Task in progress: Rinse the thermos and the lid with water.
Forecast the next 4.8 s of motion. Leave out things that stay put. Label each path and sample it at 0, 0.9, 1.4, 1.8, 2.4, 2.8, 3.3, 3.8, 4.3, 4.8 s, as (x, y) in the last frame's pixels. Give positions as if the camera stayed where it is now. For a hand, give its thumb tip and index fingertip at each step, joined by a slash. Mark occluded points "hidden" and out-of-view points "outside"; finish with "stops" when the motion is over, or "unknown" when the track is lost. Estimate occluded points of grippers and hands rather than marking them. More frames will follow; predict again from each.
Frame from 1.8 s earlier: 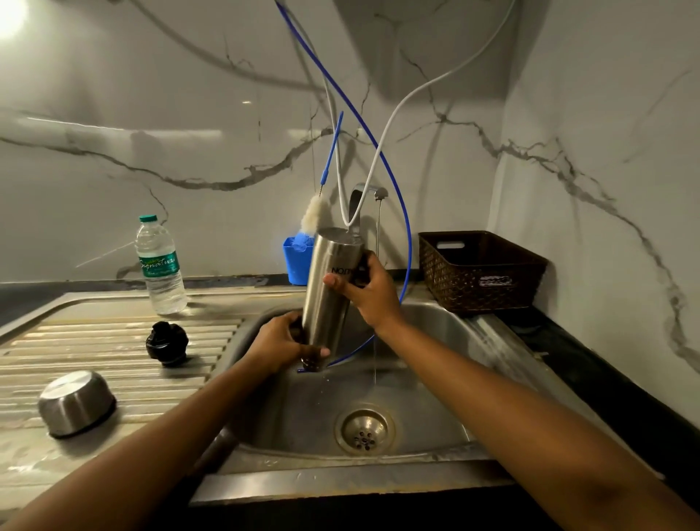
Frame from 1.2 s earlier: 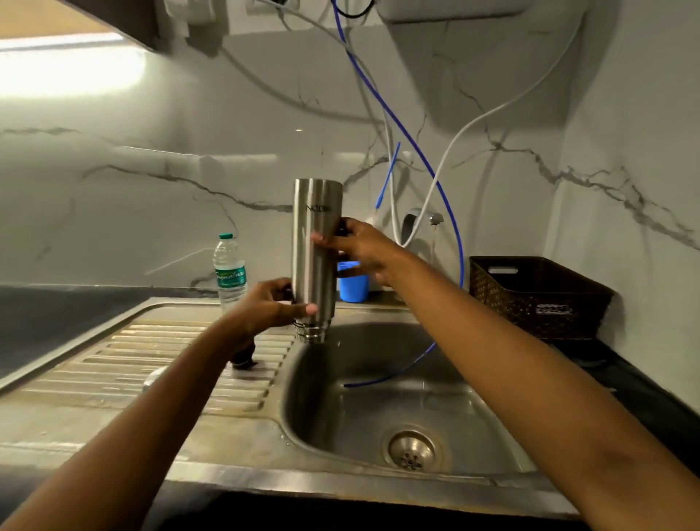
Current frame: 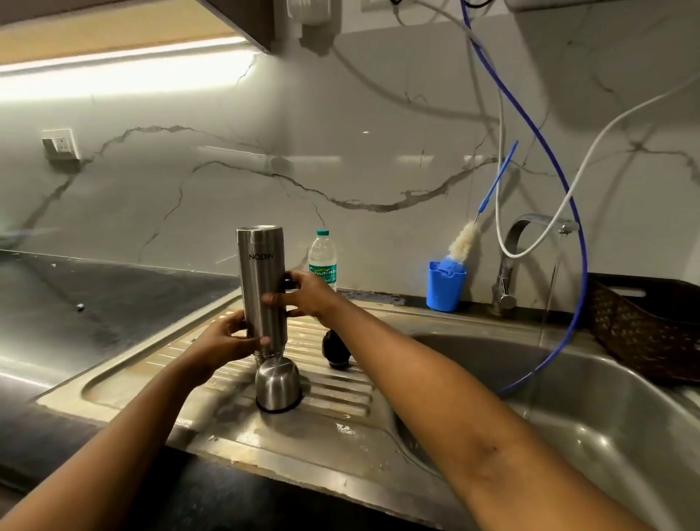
black thermos stopper: (336, 348) (336, 348) (336, 348) (336, 348) (359, 338) (485, 353) (546, 348) (541, 353) (544, 347) (546, 344)
left hand: (269, 344)/(268, 319) (265, 344)/(260, 303) (261, 351)/(258, 309) (261, 349)/(259, 312) (225, 311)/(206, 280) (446, 343)/(451, 331) (540, 349)/(542, 343) (533, 352)/(540, 341) (537, 342)/(540, 331) (535, 339)/(540, 327)
right hand: (266, 299)/(273, 280) (272, 305)/(278, 283) (265, 309)/(272, 287) (304, 303)/(312, 284) (349, 354)/(359, 322) (480, 367)/(489, 345) (537, 355)/(551, 346) (542, 364)/(547, 350) (550, 359)/(547, 338) (547, 357)/(554, 331)

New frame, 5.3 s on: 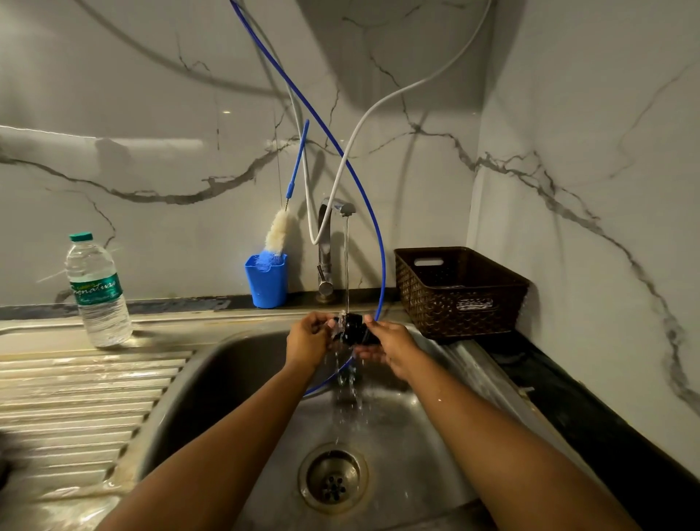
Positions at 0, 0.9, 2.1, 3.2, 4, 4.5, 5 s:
black thermos stopper: (351, 330) (346, 338) (339, 338) (344, 337) (347, 328) (342, 324) (345, 322)
left hand: (329, 323)/(335, 320) (335, 332)/(342, 333) (331, 344)/(333, 325) (333, 348)/(339, 334) (335, 347)/(341, 323) (332, 337)/(340, 325) (334, 333)/(343, 329)
right hand: (362, 317)/(359, 323) (359, 343)/(359, 326) (347, 328)/(346, 331) (347, 342)/(351, 327) (355, 350)/(359, 323) (348, 333)/(353, 317) (352, 320)/(356, 321)

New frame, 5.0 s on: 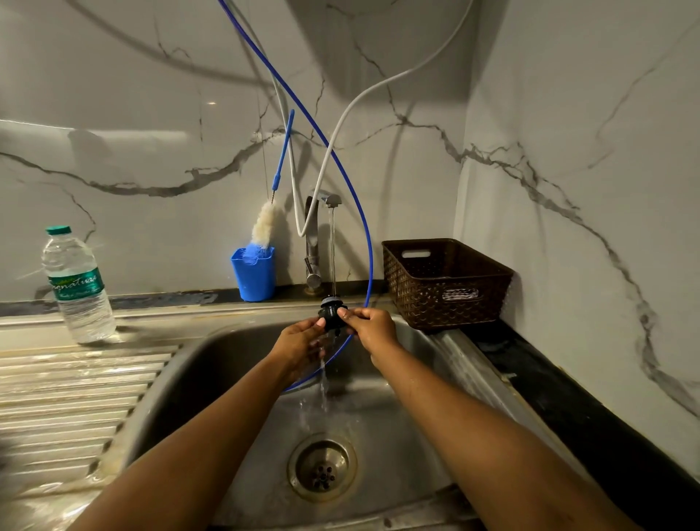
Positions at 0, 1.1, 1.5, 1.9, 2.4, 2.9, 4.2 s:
left hand: (321, 324)/(330, 321) (327, 338)/(323, 313) (331, 322)/(333, 326) (323, 317)/(329, 324) (317, 333)/(329, 327) (315, 335)/(318, 317) (328, 332)/(324, 303)
right hand: (339, 311)/(343, 313) (341, 331)/(346, 309) (340, 315)/(345, 314) (340, 335)/(341, 309) (337, 323)/(343, 310) (334, 326)/(339, 307) (343, 335)/(345, 316)

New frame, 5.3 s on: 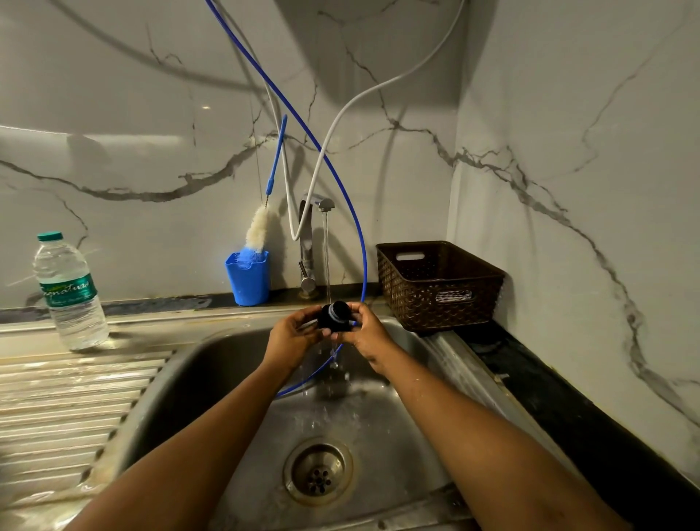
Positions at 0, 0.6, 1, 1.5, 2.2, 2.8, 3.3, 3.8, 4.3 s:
black thermos stopper: (337, 317) (321, 327) (299, 318) (297, 334) (303, 342) (290, 335) (301, 356) (283, 347) (156, 381)
left hand: (326, 332)/(323, 307) (304, 320)/(309, 325) (288, 343)/(295, 333) (283, 340)/(290, 322) (257, 339)/(275, 342) (286, 349)/(283, 314) (291, 367)/(290, 334) (279, 347)/(269, 325) (169, 394)/(173, 352)
right hand: (332, 338)/(341, 310) (323, 335)/(326, 311) (301, 321)/(307, 311) (295, 343)/(304, 319) (305, 366)/(305, 324) (296, 352)/(301, 316) (293, 374)/(299, 335) (282, 367)/(289, 354) (244, 409)/(238, 386)

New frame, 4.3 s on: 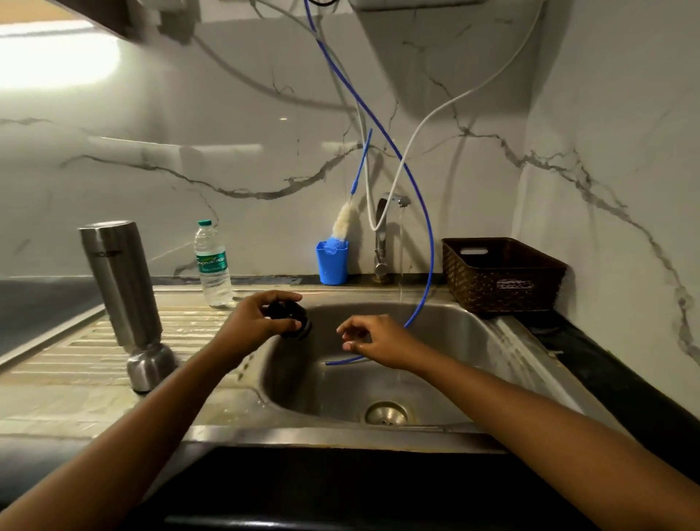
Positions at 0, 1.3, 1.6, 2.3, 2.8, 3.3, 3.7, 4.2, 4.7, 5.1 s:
black thermos stopper: (288, 317) (88, 369) (88, 369) hidden hidden hidden hidden hidden hidden hidden
steel cup lid: (152, 369) (251, 343) (359, 319) (400, 302) (400, 302) (402, 302) (397, 302) (398, 306) stops
left hand: (296, 327)/(300, 298) (187, 343)/(183, 316) (341, 331)/(335, 330) (389, 300)/(393, 297) (387, 296)/(393, 305) (397, 298)/(401, 301) (391, 299)/(392, 291) (393, 307)/(397, 296) (388, 301)/(389, 291) (391, 302)/(396, 296)
right hand: (342, 346)/(337, 331) (231, 349)/(249, 319) (350, 326)/(366, 304) (403, 300)/(411, 292) (403, 298)/(407, 295) (410, 290)/(410, 303) (401, 301)/(407, 290) (411, 306)/(409, 290) (412, 299)/(411, 290) (409, 308)/(406, 295)

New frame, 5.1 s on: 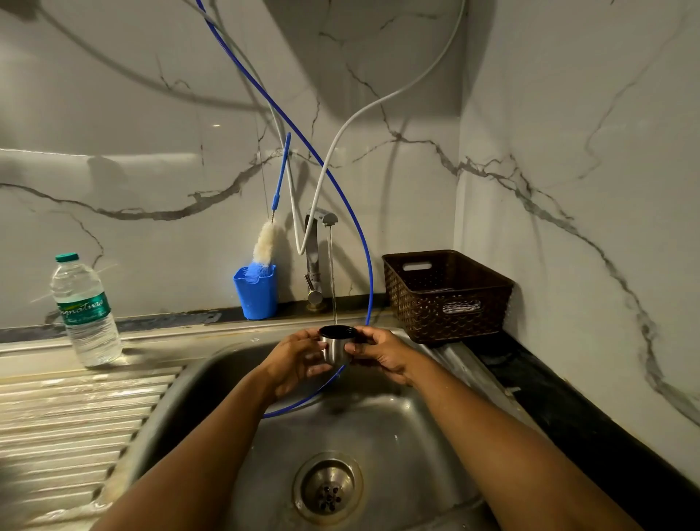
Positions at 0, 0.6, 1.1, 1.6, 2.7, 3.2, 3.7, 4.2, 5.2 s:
steel cup lid: (338, 344) (333, 343) (339, 341) (345, 348) (344, 355) (339, 362) (346, 340) (341, 347) (335, 329)
left hand: (324, 343)/(330, 333) (319, 341)/(323, 326) (327, 348)/(327, 329) (334, 338)/(331, 353) (339, 371)/(338, 344) (335, 375)/(331, 351) (335, 352)/(335, 331) (331, 337)/(330, 355) (333, 346)/(318, 303)
right hand: (346, 349)/(343, 330) (345, 349)/(343, 330) (347, 328)/(340, 342) (353, 328)/(353, 348) (346, 376)/(349, 339) (347, 380)/(343, 348) (349, 344)/(348, 343) (347, 330)/(350, 345) (338, 344)/(345, 309)

